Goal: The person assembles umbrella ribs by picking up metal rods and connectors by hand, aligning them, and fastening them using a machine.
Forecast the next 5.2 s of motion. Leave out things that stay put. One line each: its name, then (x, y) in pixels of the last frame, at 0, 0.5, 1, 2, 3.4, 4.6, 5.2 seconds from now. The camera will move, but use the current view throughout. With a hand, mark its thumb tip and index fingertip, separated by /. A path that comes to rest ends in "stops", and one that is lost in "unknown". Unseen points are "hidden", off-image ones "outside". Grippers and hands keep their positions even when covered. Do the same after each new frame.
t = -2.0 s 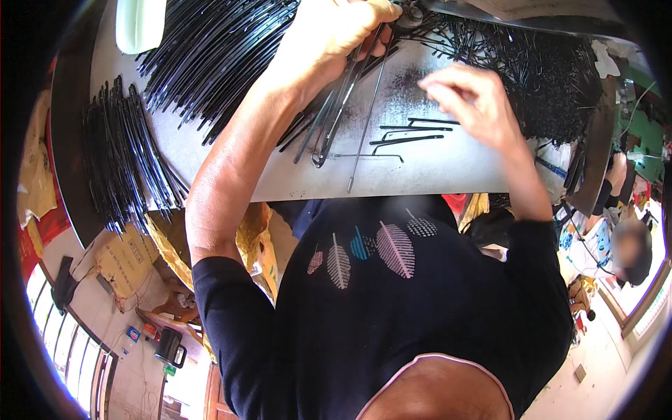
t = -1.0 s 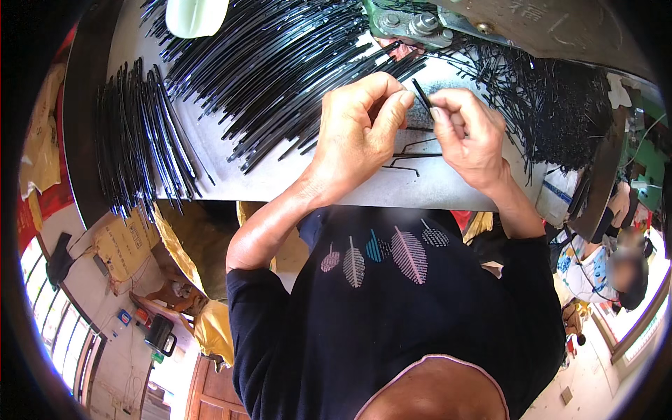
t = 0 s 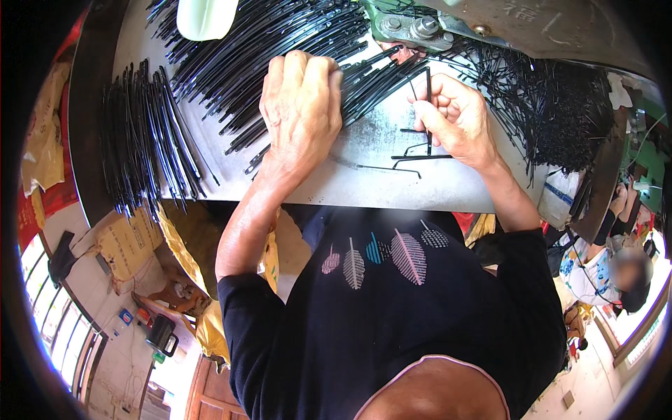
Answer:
short black connector strip: (428, 109) (428, 104) (436, 81) (448, 69) (442, 70) hidden hidden
thin bent metal wire: (413, 89) (413, 83) (427, 59) (441, 43) (439, 44) hidden hidden
left hand: (333, 81)/(332, 71) (321, 63)/(329, 52) (393, 50)/(393, 32) (407, 42)/(410, 28) (410, 40)/(407, 32) (370, 80)/(369, 84) (341, 77)/(344, 82)
right hand: (418, 106)/(414, 102) (417, 98)/(414, 93) (424, 68)/(423, 68) (439, 54)/(433, 53) (437, 53)/(433, 53) (447, 53)/(421, 59) (452, 51)/(416, 46)

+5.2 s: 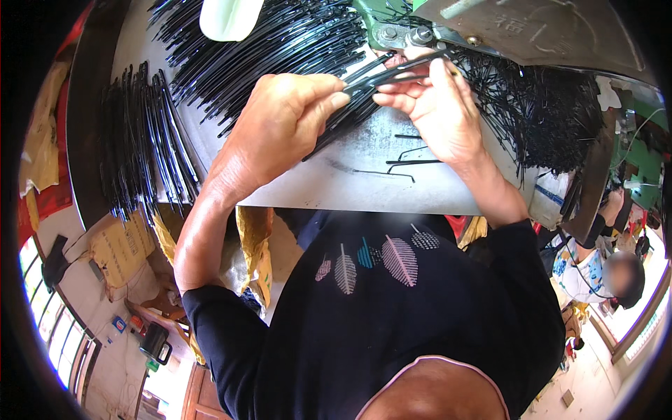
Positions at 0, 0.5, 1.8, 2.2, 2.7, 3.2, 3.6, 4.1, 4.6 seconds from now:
bunch of black umbrella ribs: (376, 78) (395, 22) (418, 39) (424, 122) (385, 113) (377, 111) (368, 115) (369, 120) (380, 114)
long thin black rod: hidden hidden hidden (438, 162) (447, 145) (455, 128) (437, 123) (447, 130) (445, 122)
left hand: (340, 85)/(342, 90) (366, 17)/(386, 24) (364, 11)/(379, 23) (394, 68)/(406, 72) (395, 59)/(405, 69) (416, 64)/(413, 74) (405, 61)/(406, 58) (407, 65)/(408, 39) (416, 55)/(422, 34)
right hand: (445, 60)/(412, 55) (497, 56)/(468, 39) (514, 99)/(501, 92) (553, 110)/(556, 104) (429, 86)/(418, 66) (424, 66)/(418, 52) (428, 62)/(422, 52) (426, 56)/(420, 54) (442, 51)/(434, 50)

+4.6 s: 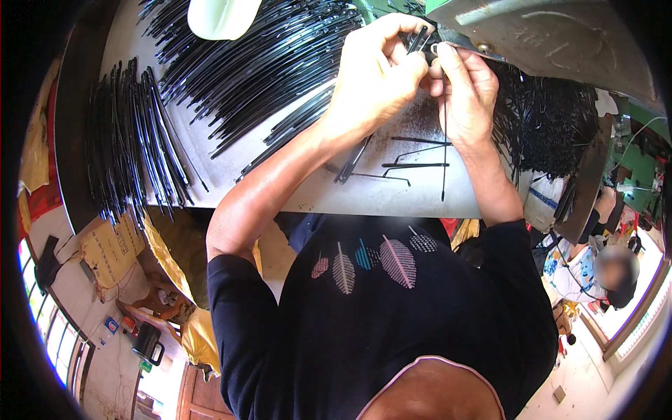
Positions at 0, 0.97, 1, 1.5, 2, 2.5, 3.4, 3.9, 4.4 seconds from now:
bunch of black umbrella ribs: (378, 115) (394, 117) (395, 114) (399, 111) (382, 117) (188, 157) hidden hidden hidden
short black connector strip: (422, 141) (422, 141) (422, 141) (422, 141) (422, 141) (430, 109) (433, 106) (430, 90) (434, 92)
thin bent metal wire: (418, 150) (418, 150) (418, 150) (418, 150) (418, 150) (408, 138) (422, 92) (417, 74) (424, 69)
long thin black rod: (445, 126) (410, 143) (410, 142) (417, 143) (396, 140) hidden hidden hidden hidden
left hand: (418, 56)/(425, 35) (432, 55)/(425, 42) (432, 50)/(425, 40) (427, 39)/(421, 38) (433, 36)/(439, 44) (207, 62)/(195, 44) (390, 74)/(390, 64) (392, 67)/(395, 48) (394, 69)/(405, 48)
right hand: (444, 52)/(435, 51) (409, 103)/(399, 129) (411, 99)/(400, 126) (422, 87)/(407, 114) (430, 141)/(430, 132) (437, 116)/(434, 101) (421, 109)/(419, 100) (413, 93)/(409, 81) (420, 90)/(412, 78)

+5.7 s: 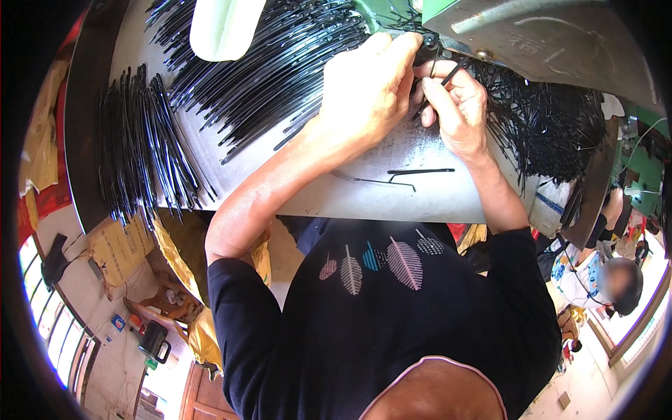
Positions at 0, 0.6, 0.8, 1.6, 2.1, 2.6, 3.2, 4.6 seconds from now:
short black connector strip: (436, 91) (441, 91) (437, 92) (447, 90) (451, 91) (464, 92) (459, 91) (449, 91)
thin bent metal wire: (433, 68) (436, 69) (434, 70) (442, 56) (445, 55) (451, 55) (444, 54) (442, 57)
left hand: (406, 63)/(418, 42) (407, 64)/(420, 42) (407, 65)/(421, 43) (405, 62)/(417, 41) (408, 66)/(419, 40) (394, 67)/(418, 34) (402, 74)/(415, 31) (393, 74)/(417, 39)
right hand: (427, 82)/(417, 73) (430, 83)/(420, 74) (430, 84)/(419, 74) (439, 64)/(425, 61) (445, 66)/(428, 62) (455, 61)/(435, 58) (451, 61)/(433, 65) (441, 65)/(426, 65)

